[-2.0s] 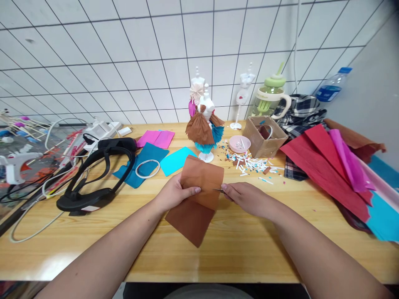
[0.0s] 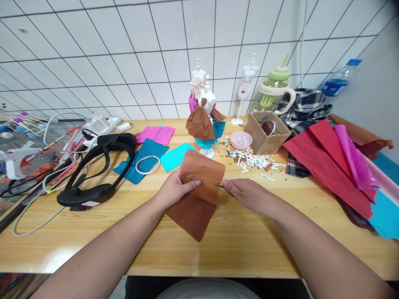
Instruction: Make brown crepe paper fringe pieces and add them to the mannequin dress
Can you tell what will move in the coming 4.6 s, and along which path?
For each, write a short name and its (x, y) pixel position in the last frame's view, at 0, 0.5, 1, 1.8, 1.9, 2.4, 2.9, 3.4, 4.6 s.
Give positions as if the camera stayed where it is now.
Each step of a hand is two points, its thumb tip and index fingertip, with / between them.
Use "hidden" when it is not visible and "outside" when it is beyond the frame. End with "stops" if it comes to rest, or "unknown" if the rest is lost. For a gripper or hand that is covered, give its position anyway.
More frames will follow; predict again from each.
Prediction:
small black thread snips: (222, 186) (222, 186) (221, 186) (220, 187) (220, 187) (219, 186) (218, 186) (216, 186) (213, 187)
left hand: (202, 182)/(200, 168) (202, 183)/(201, 167) (204, 184)/(202, 169) (204, 183)/(200, 166) (204, 183)/(199, 165) (204, 185)/(201, 167) (206, 185)/(203, 169) (207, 186)/(204, 169) (208, 188)/(205, 170)

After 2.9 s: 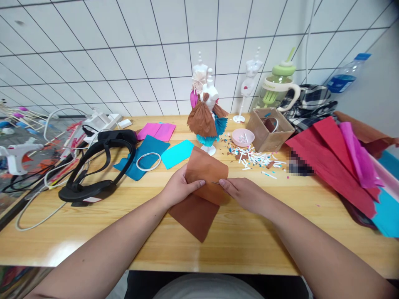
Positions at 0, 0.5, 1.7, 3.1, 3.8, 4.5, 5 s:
brown crepe paper sheet: (200, 196) (201, 198) (202, 200) (203, 202) stops

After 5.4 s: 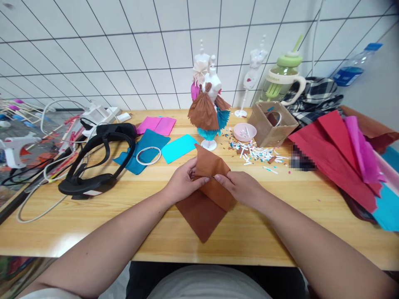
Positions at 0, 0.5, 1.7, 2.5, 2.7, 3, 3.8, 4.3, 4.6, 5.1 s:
brown crepe paper sheet: (203, 199) (205, 201) (206, 204) (207, 206) (206, 206) (208, 208) (195, 202) (149, 157) (155, 158) (155, 158)
small brown crepe paper strip: hidden hidden hidden hidden hidden hidden (218, 177) (212, 171) (210, 174) (207, 179)
small black thread snips: (213, 177) (212, 178) (209, 181) (208, 182) (207, 182) (207, 183) (233, 166) (228, 168) (230, 171) (225, 175)
left hand: (212, 181)/(210, 160) (212, 182)/(212, 161) (214, 186)/(215, 164) (215, 188)/(216, 172) (215, 189)/(217, 173) (215, 191)/(215, 174) (193, 187)/(196, 187) (190, 170)/(190, 153) (198, 176)/(208, 176) (191, 184)/(205, 176)
right hand: (215, 175)/(227, 189) (215, 177)/(227, 189) (212, 179)/(223, 190) (209, 181)/(220, 191) (209, 181)/(219, 191) (209, 181)/(218, 192) (229, 171)/(229, 170) (232, 170)/(227, 168) (226, 177)/(220, 161) (225, 179)/(221, 178)

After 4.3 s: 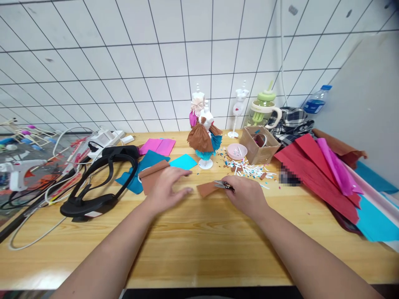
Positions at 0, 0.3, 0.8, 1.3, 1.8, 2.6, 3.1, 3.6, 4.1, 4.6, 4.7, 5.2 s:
small brown crepe paper strip: (209, 189) (208, 191) (205, 196) (209, 189) (209, 185) (208, 186) (208, 188) (208, 189) (208, 196) stops
small black thread snips: (223, 185) (225, 187) (221, 192) (225, 191) (226, 186) (234, 181) (243, 184) stops
left hand: (190, 188)/(190, 172) (197, 194)/(206, 194) (191, 201)/(204, 193) (199, 202)/(198, 197) (202, 190)/(198, 188) (201, 193)/(204, 196) (205, 201)/(206, 193) (202, 197)/(203, 198) (199, 194)/(201, 194) (199, 191)/(199, 188) (199, 192)/(200, 187) (198, 190)/(198, 190)
right hand: (228, 187)/(223, 185) (223, 194)/(216, 179) (222, 196)/(218, 195) (223, 195)/(220, 193) (227, 190)/(226, 187) (234, 182)/(234, 177) (219, 195)/(217, 196) (220, 196)/(218, 197) (219, 195)/(216, 196) (217, 192)/(215, 192) (218, 193)/(215, 190) (220, 194)/(217, 189)

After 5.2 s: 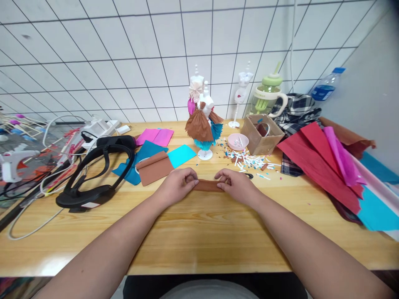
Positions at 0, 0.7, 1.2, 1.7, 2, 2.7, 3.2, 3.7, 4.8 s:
small brown crepe paper strip: (208, 185) (207, 181) (200, 173) (201, 180) (205, 188) (202, 176) (194, 169) (189, 167) (191, 170)
small black thread snips: (245, 175) (245, 175) (245, 175) (245, 175) (245, 175) (245, 175) (234, 174) (222, 170) (204, 185)
left hand: (197, 181)/(197, 181) (198, 182)/(195, 181) (202, 173)/(212, 181) (205, 180)/(208, 190) (211, 191)/(215, 194) (208, 187)/(209, 189) (203, 181)/(204, 181) (197, 172)/(195, 174) (202, 176)/(201, 177)
right hand: (220, 185)/(217, 180) (219, 180)/(216, 179) (214, 182)/(212, 184) (215, 178)/(210, 180) (208, 186)/(209, 187) (211, 184)/(216, 191) (227, 176)/(228, 175) (222, 175)/(222, 175) (206, 183)/(209, 195)

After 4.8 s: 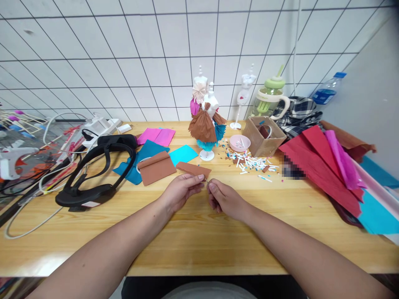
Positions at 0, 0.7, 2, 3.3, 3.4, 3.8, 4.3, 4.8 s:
small black thread snips: (209, 186) (212, 187) (217, 186) (222, 179) (221, 180) (225, 176) (227, 176) (218, 192)
left hand: (205, 177)/(204, 178) (206, 179)/(205, 179) (204, 177)/(203, 179) (210, 180)/(210, 180) (208, 179)/(209, 178) (211, 182)/(211, 180) (209, 181)/(211, 176) (201, 174)/(201, 173)
right hand: (209, 183)/(211, 195) (212, 182)/(213, 195) (208, 188)/(212, 194) (209, 185)/(212, 187) (209, 186)/(212, 188) (215, 179)/(214, 180) (214, 180)/(215, 181) (212, 180)/(212, 190)

